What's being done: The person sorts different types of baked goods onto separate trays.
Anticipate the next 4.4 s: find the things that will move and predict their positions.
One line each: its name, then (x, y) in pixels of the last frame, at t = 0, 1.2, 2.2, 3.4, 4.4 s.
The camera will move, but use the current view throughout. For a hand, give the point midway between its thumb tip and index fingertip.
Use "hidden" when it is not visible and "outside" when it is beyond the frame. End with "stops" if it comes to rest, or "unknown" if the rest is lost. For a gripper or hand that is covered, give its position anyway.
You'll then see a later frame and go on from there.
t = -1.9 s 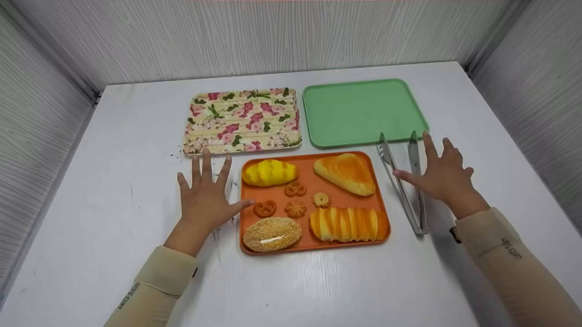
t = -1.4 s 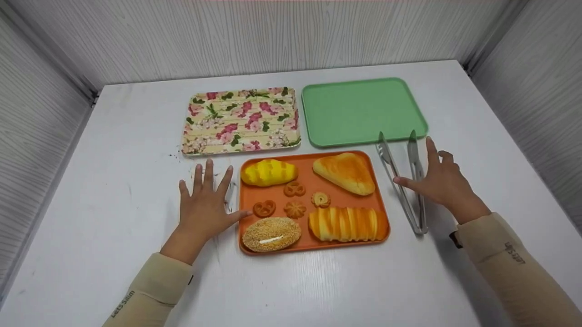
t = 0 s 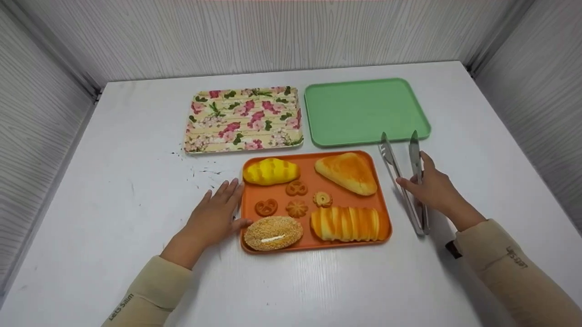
metal tongs: (408, 182) (424, 170) (406, 175) (391, 180) (393, 171)
right hand: (406, 160) (416, 150) (393, 166) (383, 179) (388, 170)

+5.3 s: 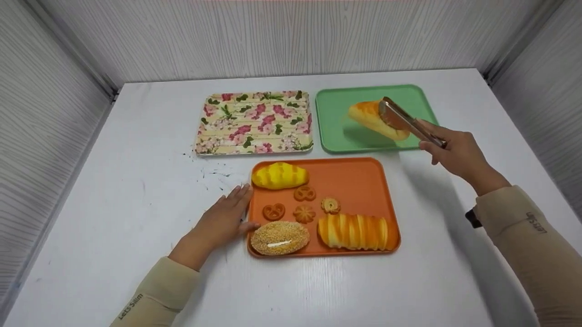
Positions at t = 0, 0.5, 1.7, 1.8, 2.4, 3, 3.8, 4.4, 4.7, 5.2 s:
metal tongs: (418, 129) (431, 112) (433, 115) (433, 115) (439, 117) (426, 135) (416, 178) (409, 212) (407, 223) (408, 226)
triangular bread: (380, 119) (398, 101) (405, 104) stops
right hand: (413, 129) (425, 110) (427, 109) (427, 109) (434, 106) (418, 127) (408, 174) (405, 208) (404, 218) (403, 222)

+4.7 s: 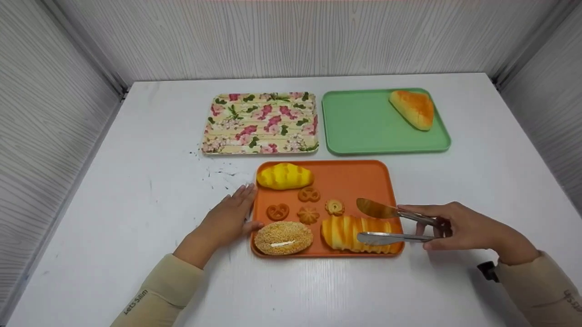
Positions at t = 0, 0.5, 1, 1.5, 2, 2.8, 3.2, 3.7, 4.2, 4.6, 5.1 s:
metal tongs: (412, 227) (412, 230) (412, 229) (418, 220) (420, 186) (425, 142) (418, 129) (411, 119) (409, 117) (411, 121) (416, 119)
long ridged bread loaf: (360, 234) (360, 234) (361, 235) (366, 222) (369, 184) (380, 136) (381, 122) (380, 110) (380, 106) (382, 109) (384, 110)
right hand: (409, 222) (407, 226) (408, 226) (417, 216) (417, 186) (416, 139) (411, 125) (405, 115) (402, 111) (406, 112) (414, 108)

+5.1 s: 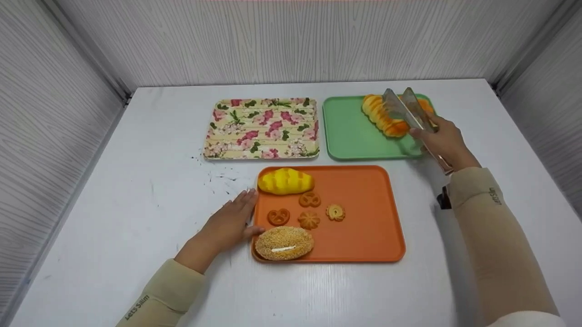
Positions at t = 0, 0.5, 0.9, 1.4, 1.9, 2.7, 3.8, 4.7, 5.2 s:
metal tongs: (416, 124) (406, 117) (373, 131) (342, 157) (328, 173) (324, 180) (361, 132) (378, 129) (378, 132)
yellow croissant roll: (286, 182) (286, 182) (286, 182) (286, 182) (286, 182) (285, 181) (328, 120) (352, 114) (353, 119)
right hand: (414, 114) (400, 109) (365, 125) (335, 151) (321, 169) (317, 175) (356, 129) (371, 122) (373, 125)

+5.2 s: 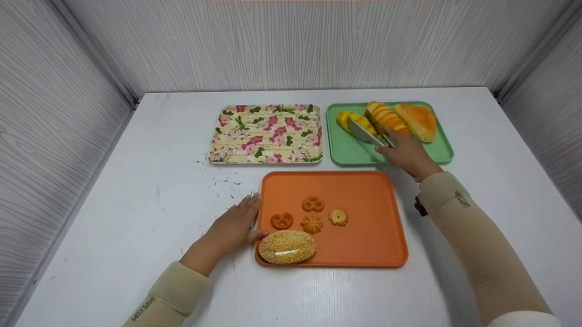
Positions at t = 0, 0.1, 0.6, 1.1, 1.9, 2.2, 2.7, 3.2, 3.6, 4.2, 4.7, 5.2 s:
metal tongs: (381, 138) (381, 138) (392, 121) (385, 122) (353, 186) (346, 210) (335, 239) (335, 245) (335, 244) (359, 194) (381, 161) (386, 151)
oval sesame bun: (287, 247) (287, 247) (287, 247) (287, 247) (287, 247) (287, 247) (287, 247) (287, 247) (288, 246) (311, 187) (343, 151) (354, 143)
right hand: (375, 131) (375, 131) (385, 113) (381, 117) (348, 182) (340, 206) (332, 233) (329, 242) (330, 239) (355, 192) (377, 160) (383, 150)

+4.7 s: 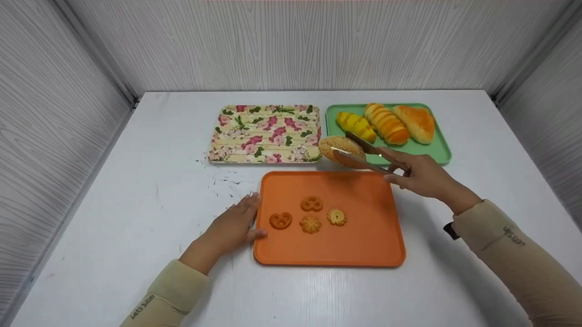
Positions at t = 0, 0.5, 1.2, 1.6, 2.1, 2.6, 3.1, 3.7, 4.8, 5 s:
metal tongs: (380, 162) (385, 152) (385, 153) (391, 148) (406, 141) (395, 153) (381, 182) (371, 205) (372, 213) (372, 214)
oval sesame bun: (342, 151) (353, 144) stops
right hand: (376, 160) (382, 150) (382, 150) (386, 144) (397, 136) (389, 147) (372, 177) (364, 202) (365, 211) (364, 211)

